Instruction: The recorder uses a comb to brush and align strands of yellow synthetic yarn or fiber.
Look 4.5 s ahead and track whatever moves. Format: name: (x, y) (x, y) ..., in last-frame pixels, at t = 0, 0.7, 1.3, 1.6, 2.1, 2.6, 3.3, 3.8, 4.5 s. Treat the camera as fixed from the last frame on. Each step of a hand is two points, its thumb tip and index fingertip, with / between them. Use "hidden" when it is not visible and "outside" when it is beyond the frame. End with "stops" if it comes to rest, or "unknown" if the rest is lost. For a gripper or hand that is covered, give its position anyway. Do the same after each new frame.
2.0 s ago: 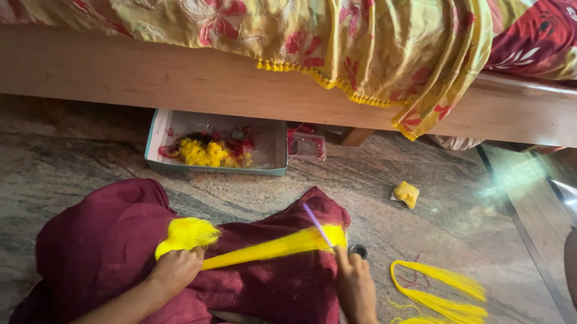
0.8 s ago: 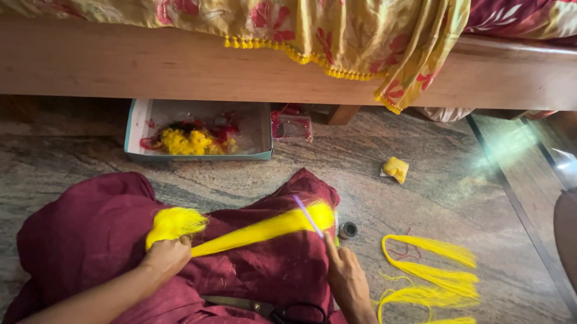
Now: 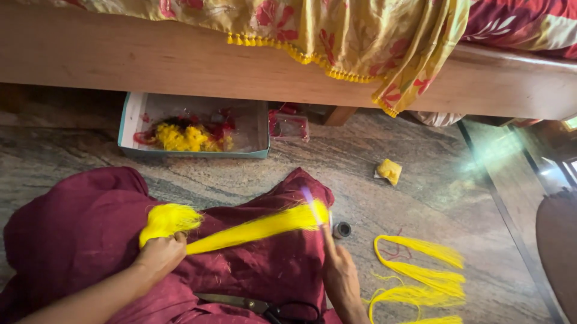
purple comb: (315, 212) (327, 211) (335, 208) (317, 198) (306, 190) (230, 210) (301, 192) (337, 194) (344, 201)
right hand: (332, 253)/(336, 225) (331, 246)/(330, 220) (330, 239)/(334, 210) (321, 241)/(318, 211) (325, 230)/(330, 200) (261, 250)/(252, 226) (310, 232)/(311, 212) (333, 220)/(337, 213) (341, 227)/(345, 220)

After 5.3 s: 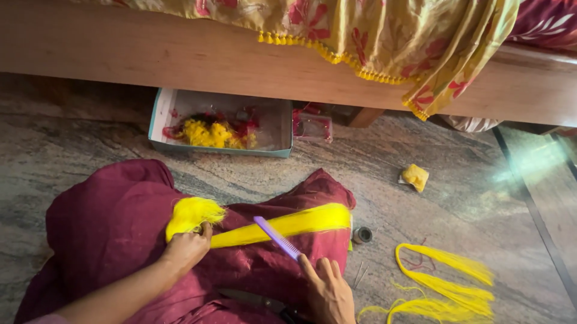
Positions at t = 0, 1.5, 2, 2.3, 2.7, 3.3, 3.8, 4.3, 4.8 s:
yellow fiber bundle: (240, 237) (231, 214) (213, 181) (197, 154) (249, 155) (254, 118) (256, 57) (250, 60) (245, 59)
left hand: (199, 243)/(203, 222) (191, 183)/(201, 165) (209, 143)/(215, 118) (195, 123)/(202, 107) (205, 142)/(207, 147) (251, 84)/(297, 83) (288, 53)/(338, 66) (276, 45)/(313, 56) (266, 40)/(300, 54)

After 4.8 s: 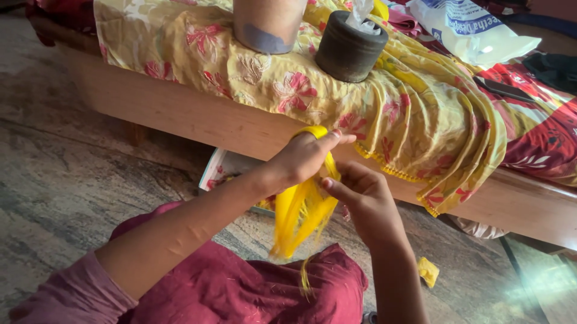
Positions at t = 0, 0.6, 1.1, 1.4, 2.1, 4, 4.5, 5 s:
yellow fiber bundle: (319, 140) (313, 137) (311, 134) (303, 132) (304, 133) (329, 139) (325, 122) (297, 107)
left hand: (336, 132)/(352, 140) (327, 129)/(335, 120) (326, 127)/(337, 122) (315, 123)/(337, 140) (318, 126)/(338, 144) (365, 142)/(353, 171) (358, 124)/(350, 158) (323, 96)/(335, 133)
right hand: (328, 179)/(323, 169) (333, 186)/(326, 182) (324, 179)/(316, 173) (332, 181)/(323, 181) (323, 183)/(318, 180) unknown

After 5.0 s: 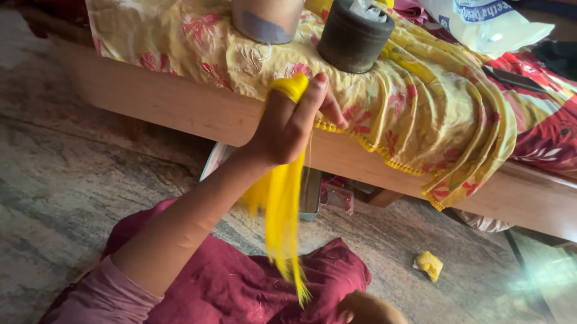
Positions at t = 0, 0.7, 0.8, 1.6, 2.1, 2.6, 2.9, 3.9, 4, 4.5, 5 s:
yellow fiber bundle: (293, 90) (311, 101) (298, 98) (319, 111) (321, 99) (326, 101) (321, 103) (309, 81) (310, 81) (336, 129) (288, 101)
left hand: (320, 77)/(334, 118) (336, 98)/(348, 98) (324, 87)/(339, 100) (350, 100)/(355, 109) (345, 88)/(366, 114) (354, 96)/(367, 119) (343, 98)/(358, 123) (335, 68)/(359, 110) (338, 69)/(363, 107) (363, 127)/(372, 135) (307, 84)/(321, 98)
right hand: outside (333, 167)/(321, 161) (331, 170)/(320, 168) (337, 170)/(332, 160) (342, 171)/(343, 168) (345, 166)/(339, 160) (349, 158)/(344, 157) (332, 312)/(320, 307) (330, 320)/(328, 306) (351, 183)/(339, 175) (353, 225)/(344, 226)

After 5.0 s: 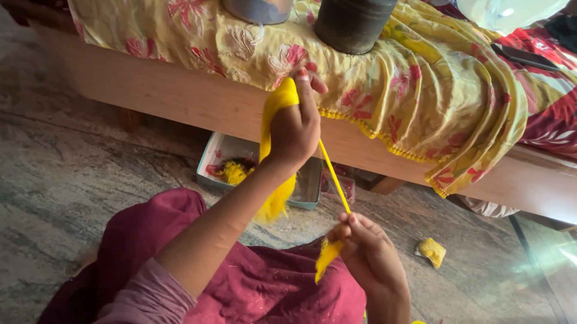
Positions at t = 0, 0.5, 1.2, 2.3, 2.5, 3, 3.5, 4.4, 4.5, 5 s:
yellow fiber bundle: (285, 94) (342, 135) (337, 101) (304, 95) (301, 86) (302, 88) (346, 163) (359, 166) (368, 159) (389, 138)
left hand: (304, 75)/(319, 90) (370, 122)/(371, 140) (368, 93)/(382, 126) (326, 76)/(351, 94) (327, 64)/(343, 77) (325, 65)/(335, 80) (378, 151)/(377, 159) (386, 156)/(398, 176) (398, 153)/(413, 173) (425, 132)/(442, 169)
right hand: (353, 219)/(344, 220) (367, 197)/(372, 173) (343, 148)/(345, 153) (361, 173)/(348, 174) (360, 216)/(349, 217) (367, 278)/(358, 280) (367, 214)/(367, 195) (387, 222)/(374, 225) (397, 216)/(384, 216) (376, 198)/(372, 192)

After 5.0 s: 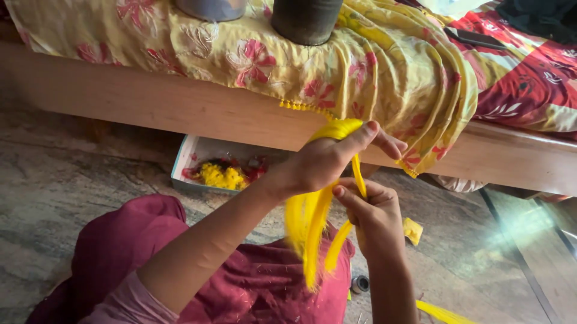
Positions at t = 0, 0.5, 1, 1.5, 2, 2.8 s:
yellow fiber bundle: (343, 131) (336, 129) (320, 130) (268, 107) (286, 137) (330, 181)
left hand: (372, 122)/(394, 157) (364, 120)/(382, 151) (339, 119)/(360, 146) (287, 84)/(303, 100) (319, 120)/(321, 129) (314, 169)/(328, 206)
right hand: (339, 192)/(335, 185) (355, 197)/(353, 188) (351, 202)/(342, 196) (315, 307)/(314, 303) (300, 176)/(289, 161) (355, 179)/(342, 185)

